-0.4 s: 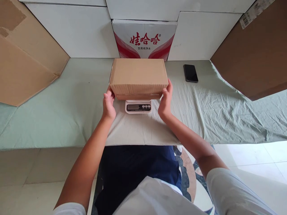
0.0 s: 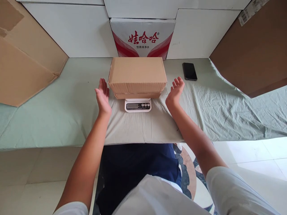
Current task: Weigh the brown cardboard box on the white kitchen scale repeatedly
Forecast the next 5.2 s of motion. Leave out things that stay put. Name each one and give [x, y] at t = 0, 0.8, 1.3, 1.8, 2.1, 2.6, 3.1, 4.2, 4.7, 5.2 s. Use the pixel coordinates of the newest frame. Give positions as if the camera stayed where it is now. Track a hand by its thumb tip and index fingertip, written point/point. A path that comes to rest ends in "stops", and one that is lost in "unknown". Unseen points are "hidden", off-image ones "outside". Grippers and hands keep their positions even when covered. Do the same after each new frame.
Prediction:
small brown cardboard box: [138, 77] [138, 77] [138, 77] [138, 77] [138, 77] [138, 77] [138, 77] [137, 55] [139, 62] [138, 63]
left hand: [93, 88]/[102, 77] [96, 85]/[106, 76] [97, 84]/[109, 78] [98, 86]/[109, 77] [99, 85]/[109, 77] [98, 85]/[107, 76] [98, 88]/[108, 78] [107, 62]/[118, 59] [113, 66]/[119, 62] [111, 63]/[122, 61]
right hand: [182, 81]/[177, 77] [172, 82]/[169, 80] [171, 82]/[167, 79] [169, 82]/[166, 80] [169, 82]/[166, 80] [169, 82]/[166, 80] [174, 80]/[170, 76] [153, 60]/[157, 49] [154, 67]/[156, 59] [154, 67]/[154, 62]

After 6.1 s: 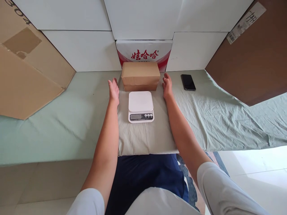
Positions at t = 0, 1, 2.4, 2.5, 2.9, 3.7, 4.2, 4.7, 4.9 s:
small brown cardboard box: [141, 76] [139, 73] [141, 90] stops
left hand: [107, 79]/[116, 75] [116, 78]/[123, 76] [117, 106]/[119, 94] [116, 106]/[118, 94] [101, 105]/[101, 92] [101, 105]/[108, 92] [100, 105]/[109, 92] [109, 105]/[120, 94] [110, 105]/[120, 94]
right hand: [164, 78]/[164, 73] [156, 77]/[152, 71] [165, 99]/[164, 87] [165, 99]/[163, 87] [172, 95]/[171, 85] [172, 95]/[168, 87] [172, 95]/[164, 88] stops

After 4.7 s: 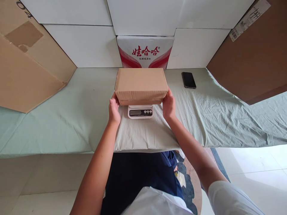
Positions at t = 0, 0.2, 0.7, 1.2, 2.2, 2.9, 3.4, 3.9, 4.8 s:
small brown cardboard box: [141, 86] [141, 86] [141, 83] [139, 64] [139, 73] [139, 73] [139, 73] [137, 69] [139, 87]
right hand: [170, 93]/[164, 83] [170, 93]/[163, 84] [165, 91]/[161, 81] [153, 70]/[158, 60] [153, 77]/[154, 70] [153, 77]/[154, 70] [153, 76]/[154, 67] [158, 80]/[161, 64] [157, 101]/[162, 82]

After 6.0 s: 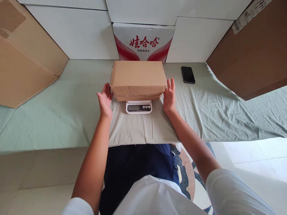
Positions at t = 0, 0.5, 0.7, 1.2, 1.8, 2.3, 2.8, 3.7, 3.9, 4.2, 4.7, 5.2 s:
left hand: [94, 93]/[107, 82] [97, 93]/[111, 83] [98, 93]/[112, 82] [95, 93]/[111, 82] [98, 93]/[112, 83] [98, 93]/[112, 83] [101, 93]/[113, 83] [102, 93]/[116, 83] [102, 93]/[116, 83] [102, 93]/[115, 84] [103, 93]/[116, 83] [105, 93]/[118, 84]
right hand: [170, 88]/[171, 77] [171, 86]/[170, 78] [171, 86]/[168, 78] [170, 87]/[168, 78] [170, 87]/[167, 79] [169, 87]/[166, 79] [170, 86]/[165, 80] [169, 85]/[164, 80] stops

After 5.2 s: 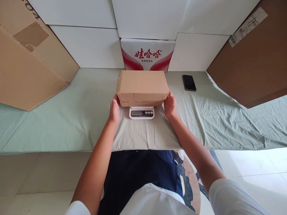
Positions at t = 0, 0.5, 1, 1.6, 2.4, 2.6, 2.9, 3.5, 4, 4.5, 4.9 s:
small brown cardboard box: [143, 88] [143, 88] [146, 83] [141, 72] [143, 75] [143, 75] [142, 75] [143, 75] [144, 88] stops
left hand: [111, 99]/[123, 90] [114, 101]/[123, 91] [113, 94]/[126, 85] [117, 72]/[127, 71] [108, 74]/[115, 71] [114, 74]/[122, 71] [119, 74]/[128, 73] [109, 83]/[123, 75] [114, 101]/[125, 89] stops
right hand: [171, 93]/[164, 88] [168, 97]/[160, 92] [168, 93]/[162, 85] [160, 76]/[156, 72] [169, 76]/[165, 74] [165, 75]/[159, 72] [161, 76]/[156, 73] [169, 84]/[161, 75] [170, 96]/[163, 86] stops

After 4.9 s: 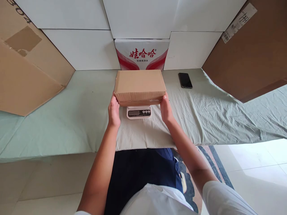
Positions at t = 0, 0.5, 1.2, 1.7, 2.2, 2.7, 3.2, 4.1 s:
small brown cardboard box: [140, 88] [140, 88] [140, 87] [140, 88] [137, 69] [137, 74] stops
left hand: [111, 101]/[121, 90] [102, 103]/[109, 88] [107, 103]/[115, 88] [110, 104]/[119, 90] [107, 81]/[117, 69] [116, 77]/[122, 74] [117, 78]/[123, 74] [118, 78]/[123, 76]
right hand: [165, 95]/[158, 86] [176, 93]/[175, 82] [169, 95]/[164, 83] [167, 96]/[162, 84] [162, 76]/[161, 63] [157, 76]/[154, 68] [156, 77]/[154, 69] [155, 77]/[153, 70]

